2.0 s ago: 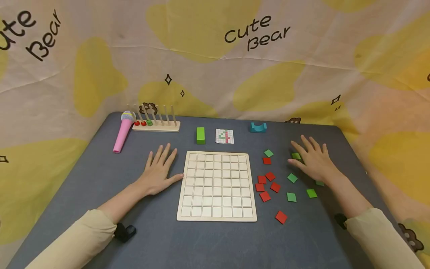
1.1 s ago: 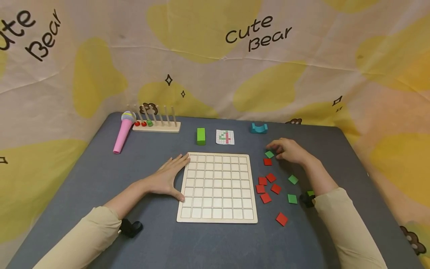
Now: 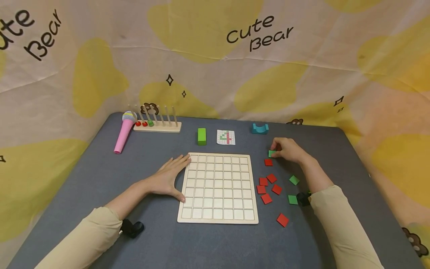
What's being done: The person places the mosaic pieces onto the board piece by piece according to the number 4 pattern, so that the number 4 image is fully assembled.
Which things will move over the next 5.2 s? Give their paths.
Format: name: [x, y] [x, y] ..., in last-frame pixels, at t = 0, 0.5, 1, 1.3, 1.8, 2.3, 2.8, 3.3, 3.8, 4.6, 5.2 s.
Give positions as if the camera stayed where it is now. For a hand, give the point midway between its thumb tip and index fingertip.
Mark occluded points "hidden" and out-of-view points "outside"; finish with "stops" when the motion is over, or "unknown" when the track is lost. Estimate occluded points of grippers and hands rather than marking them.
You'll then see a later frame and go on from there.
mint green square tile: [271, 154] [260, 151] [241, 148] [232, 152] [228, 157] stops
right hand: [270, 154] [257, 149] [238, 147] [229, 150] [225, 154] [224, 157] [224, 158] [224, 159] [225, 156] [260, 145] [285, 161]

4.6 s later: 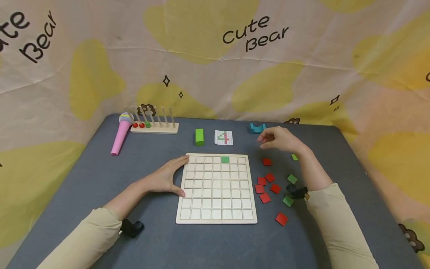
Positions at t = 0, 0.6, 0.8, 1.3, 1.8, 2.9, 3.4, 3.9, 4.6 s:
mint green square tile: [292, 179] [292, 179] [292, 179] [292, 179] [292, 179] [292, 176] [283, 168] [266, 162] [234, 162]
right hand: [258, 145] [282, 160] [287, 166] [291, 176] [290, 179] [291, 177] [281, 167] [264, 162] [231, 162]

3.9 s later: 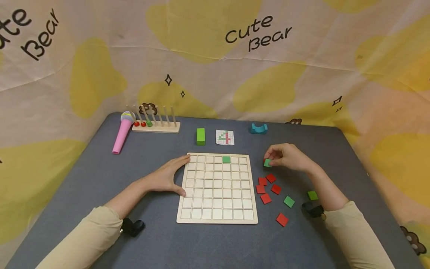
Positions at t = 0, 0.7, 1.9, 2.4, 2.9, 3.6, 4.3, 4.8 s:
mint green square tile: [267, 163] [235, 162] [219, 165] stops
right hand: [265, 162] [232, 162] [216, 163] [215, 166] [214, 166] [226, 154] [260, 144] [282, 145]

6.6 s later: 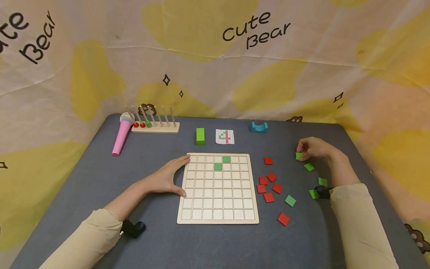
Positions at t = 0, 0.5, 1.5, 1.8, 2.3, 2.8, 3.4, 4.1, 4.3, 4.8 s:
lime green square tile: [299, 156] [297, 156] [255, 156] [242, 160] [224, 164] [213, 169] [209, 174] stops
right hand: [297, 157] [294, 155] [251, 155] [238, 159] [220, 163] [209, 166] [207, 171] stops

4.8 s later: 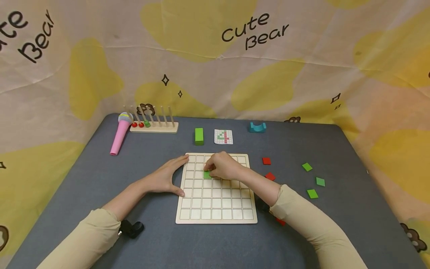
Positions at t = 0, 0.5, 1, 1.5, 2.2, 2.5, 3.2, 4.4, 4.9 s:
lime green square tile: [307, 167] [307, 167] [307, 167] [307, 167] [307, 167] [307, 167] [307, 167] [304, 162] [294, 157]
right hand: [204, 173] [211, 163] [229, 146] [259, 141] [291, 151] [297, 155] [303, 165] [302, 162] [291, 156]

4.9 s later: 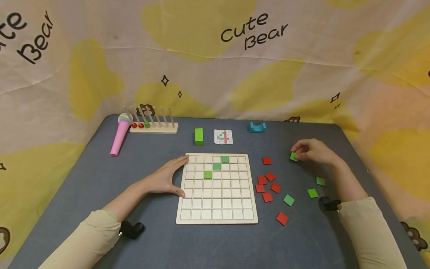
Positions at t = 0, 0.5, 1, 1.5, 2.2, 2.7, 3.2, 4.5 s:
lime green square tile: [294, 156] [277, 153] [252, 156] [228, 166] [203, 177] [199, 178] [199, 183] [198, 183]
right hand: [291, 155] [275, 152] [250, 154] [224, 164] [200, 175] [196, 176] [196, 181] [195, 180]

